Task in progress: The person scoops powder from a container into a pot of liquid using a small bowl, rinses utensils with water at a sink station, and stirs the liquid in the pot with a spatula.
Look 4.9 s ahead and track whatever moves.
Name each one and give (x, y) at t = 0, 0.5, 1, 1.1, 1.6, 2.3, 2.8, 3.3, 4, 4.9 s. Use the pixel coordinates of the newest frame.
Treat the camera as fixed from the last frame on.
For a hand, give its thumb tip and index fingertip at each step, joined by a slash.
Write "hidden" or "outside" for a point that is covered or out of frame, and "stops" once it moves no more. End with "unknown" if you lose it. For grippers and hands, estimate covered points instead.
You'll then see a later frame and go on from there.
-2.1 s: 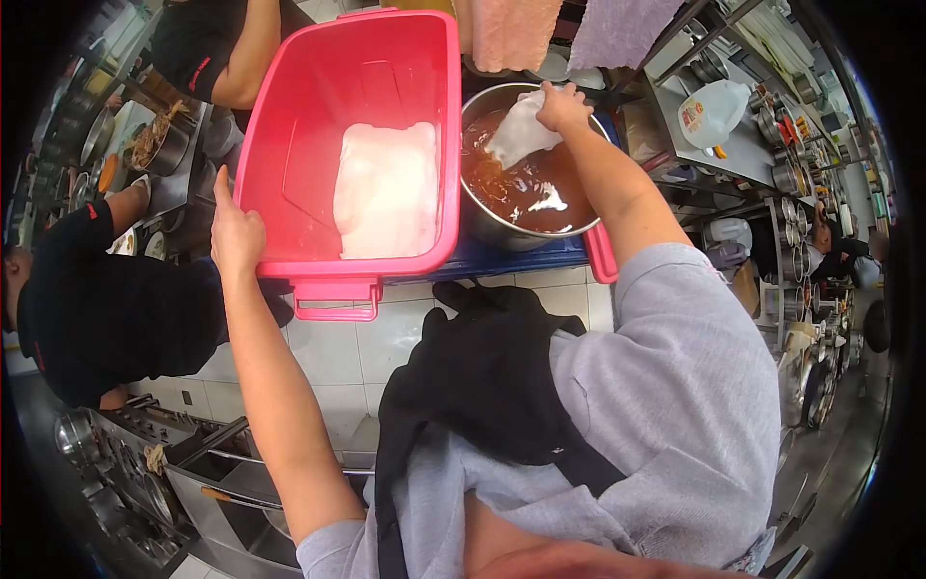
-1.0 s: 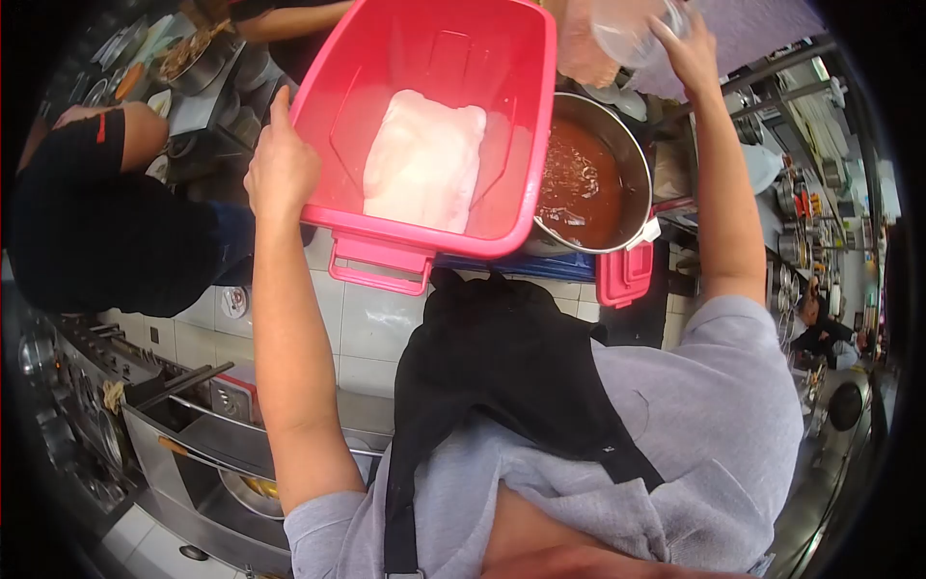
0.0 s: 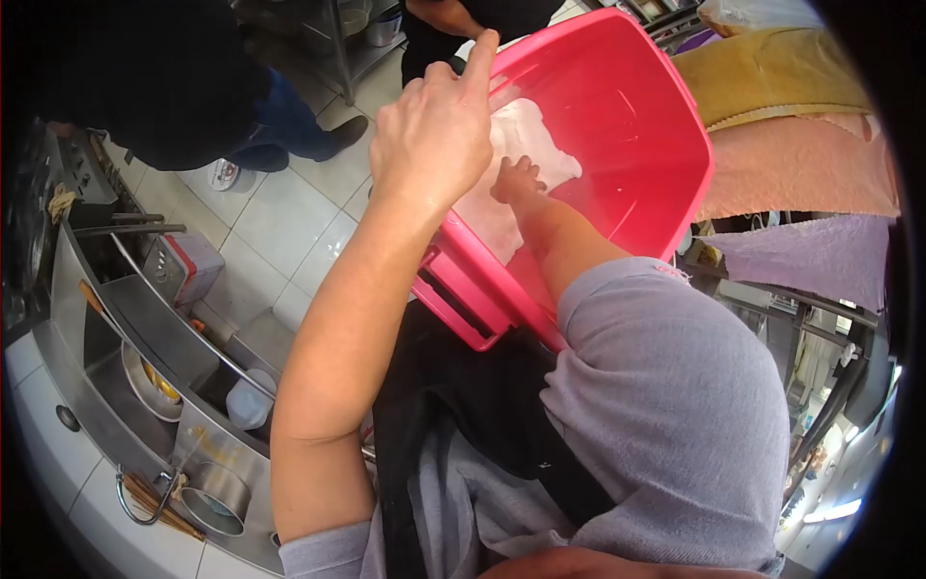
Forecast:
small clear plastic bowl: (512, 171) (485, 197) (459, 196) (464, 193) (506, 160) (545, 146) (724, 211) (646, 308) (674, 270) (745, 282)
left hand: (461, 109)/(480, 39) (463, 112)/(483, 39) (462, 113)/(482, 37) (459, 116)/(483, 38) (463, 114)/(485, 36) (470, 111)/(493, 37) (471, 124)/(505, 46) (465, 127)/(500, 48) (467, 125)/(500, 45) (465, 118)/(498, 43)
right hand: (501, 184)/(510, 160) (460, 185)/(474, 177) (446, 189)/(435, 184) (459, 186)/(442, 182) (510, 154)/(481, 149) (580, 140)/(539, 115) (742, 242)/(740, 208) (668, 308)/(670, 289) (672, 277)/(686, 258) (740, 285)/(770, 273)

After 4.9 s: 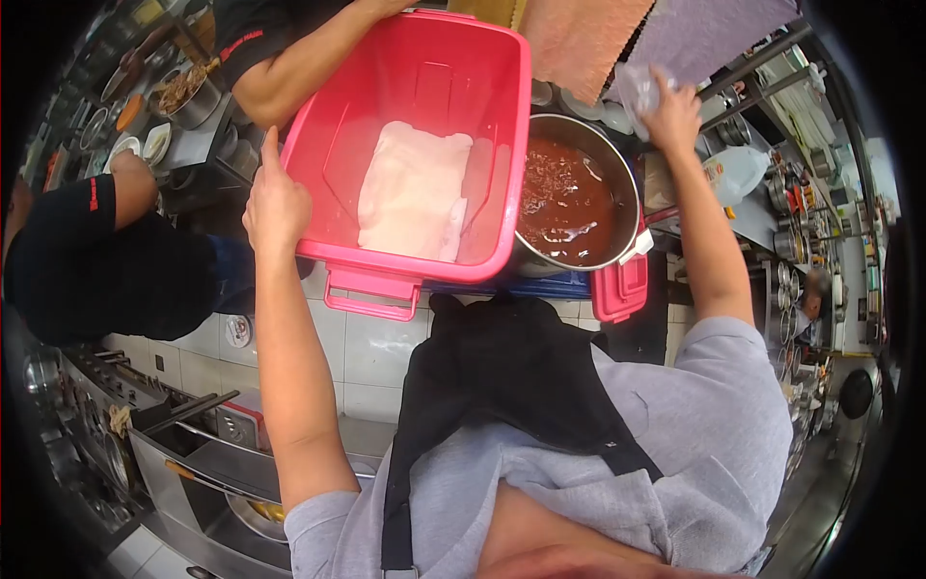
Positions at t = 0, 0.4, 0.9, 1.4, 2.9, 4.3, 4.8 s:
small clear plastic bowl: (641, 96) (393, 123) (404, 159) (395, 149) (386, 207) (610, 119) (576, 182)
right hand: (640, 102)/(652, 67) (383, 147)/(372, 105) (395, 180)/(410, 149) (403, 180)/(395, 150) (390, 195)/(364, 199) (641, 120)/(618, 93) (587, 169)/(588, 150)

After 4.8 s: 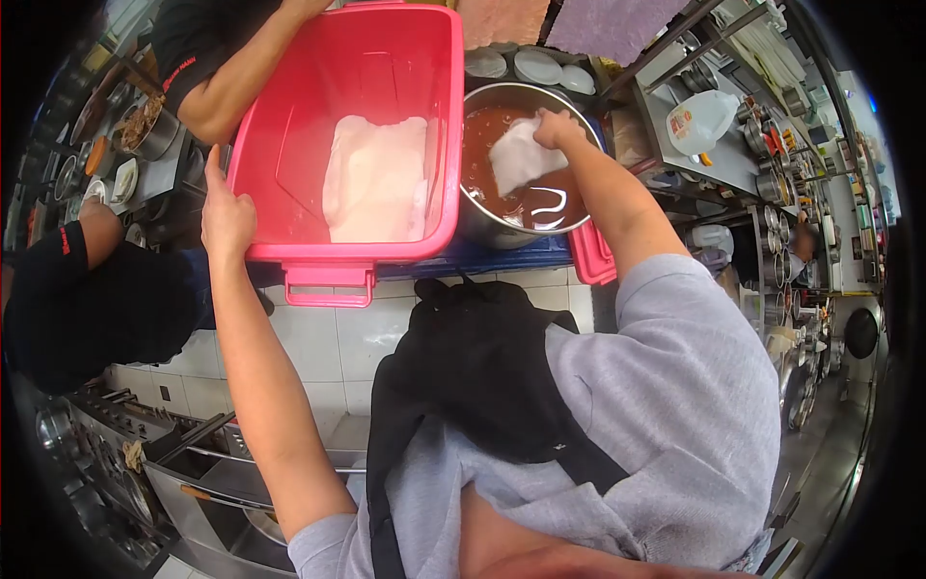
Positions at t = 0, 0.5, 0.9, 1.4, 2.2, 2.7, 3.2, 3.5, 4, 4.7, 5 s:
small clear plastic bowl: (534, 146) (534, 119) (557, 105) (375, 37) (372, 181) (352, 145) (359, 136) (370, 201) (367, 222) (343, 213) (343, 203)
right hand: (542, 132)/(541, 112) (541, 124)/(530, 101) (562, 125)/(554, 91) (370, 25)/outside (362, 175)/(383, 154) (356, 130)/(367, 135) (366, 128)/(366, 120) (370, 205)/(357, 186) (357, 220)/(345, 213) (325, 192)/(312, 202) (349, 186)/(322, 199)

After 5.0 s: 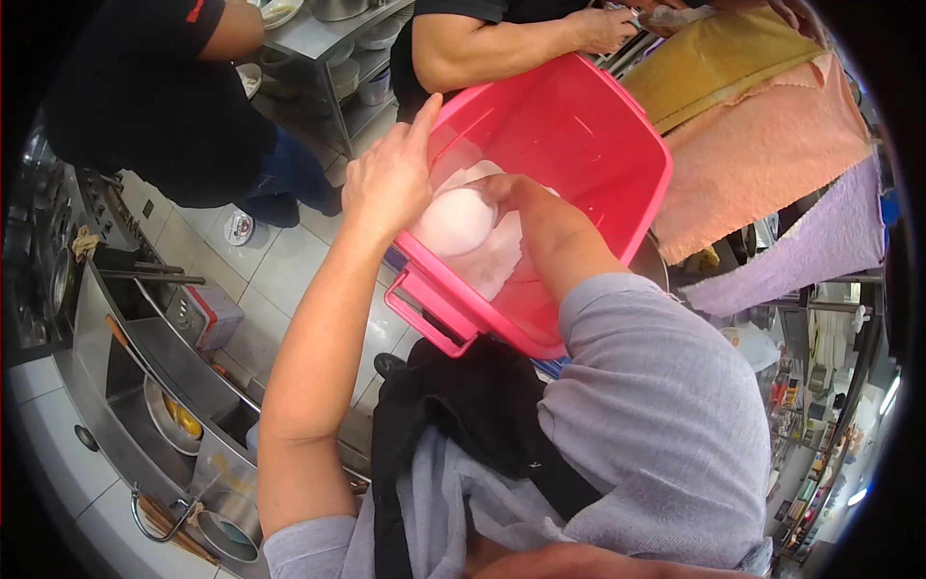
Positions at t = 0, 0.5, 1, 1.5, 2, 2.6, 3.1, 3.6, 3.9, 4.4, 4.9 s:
small clear plastic bowl: (459, 219) (464, 216) (646, 154) (661, 313) (634, 300) (655, 283) (661, 316) (685, 197) (499, 176) (461, 240) (459, 229)
right hand: (477, 210)/(443, 199) (490, 207)/(454, 192) (679, 166)/(661, 118) (678, 324)/(676, 299) (647, 302)/(655, 284) (643, 295)/(659, 270) (652, 317)/(679, 302) (707, 207)/(724, 177) (492, 206)/(482, 163) (475, 258)/(466, 239) (493, 211)/(487, 195)

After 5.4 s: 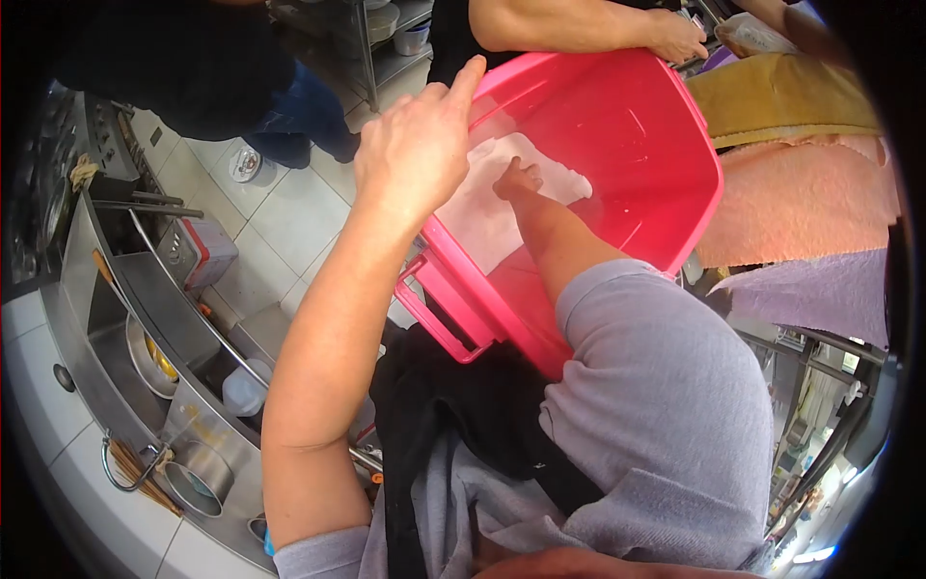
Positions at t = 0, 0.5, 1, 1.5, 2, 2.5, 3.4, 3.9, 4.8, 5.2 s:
small clear plastic bowl: (511, 171) (474, 204) (471, 202) (476, 193) (634, 154) (690, 310) (664, 296) (697, 309) (569, 144) (538, 172)
left hand: (444, 125)/(470, 67) (459, 127)/(476, 62) (452, 130)/(476, 61) (445, 125)/(480, 66) (449, 130)/(484, 67) (449, 128)/(490, 69) (454, 129)/(489, 69) (605, 67)/outside (488, 150)/(495, 79) (476, 137)/(487, 75)
right hand: (501, 187)/(520, 159) (469, 206)/(483, 176) (472, 186)/(464, 166) (499, 180)/(466, 163) (677, 175)/(656, 118) (707, 334)/(711, 304) (661, 291)/(690, 280) (678, 311)/(709, 299) (549, 166)/(560, 113) (526, 174)/(517, 155)

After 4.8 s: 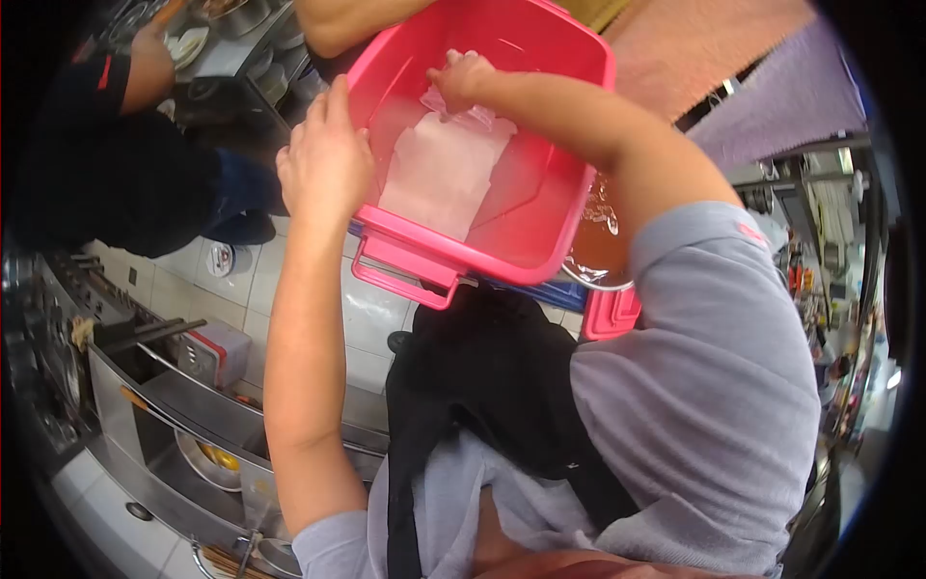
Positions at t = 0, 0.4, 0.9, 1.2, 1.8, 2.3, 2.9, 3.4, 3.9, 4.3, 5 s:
small clear plastic bowl: (454, 96) (457, 136) (426, 175) (425, 193) (424, 210) (413, 195) (426, 159) (427, 142) (618, 52) (668, 201) (626, 194)
left hand: (362, 133)/(338, 80) (351, 129)/(333, 81) (351, 131)/(332, 82) (346, 136)/(329, 86) (341, 138)/(332, 84) (341, 132)/(335, 82) (335, 139)/(333, 86) (335, 143)/(335, 87) (335, 146)/(340, 86) (336, 143)/(345, 83) (336, 139)/(344, 82)
right hand: (447, 122)/(434, 76) (448, 142)/(431, 131) (431, 193)/(418, 169) (432, 195)/(422, 179) (431, 190)/(421, 175) (424, 178)/(411, 166) (435, 146)/(409, 143) (455, 126)/(416, 123) (662, 59)/(637, 23) (693, 208)/(686, 190) (638, 187)/(649, 166)

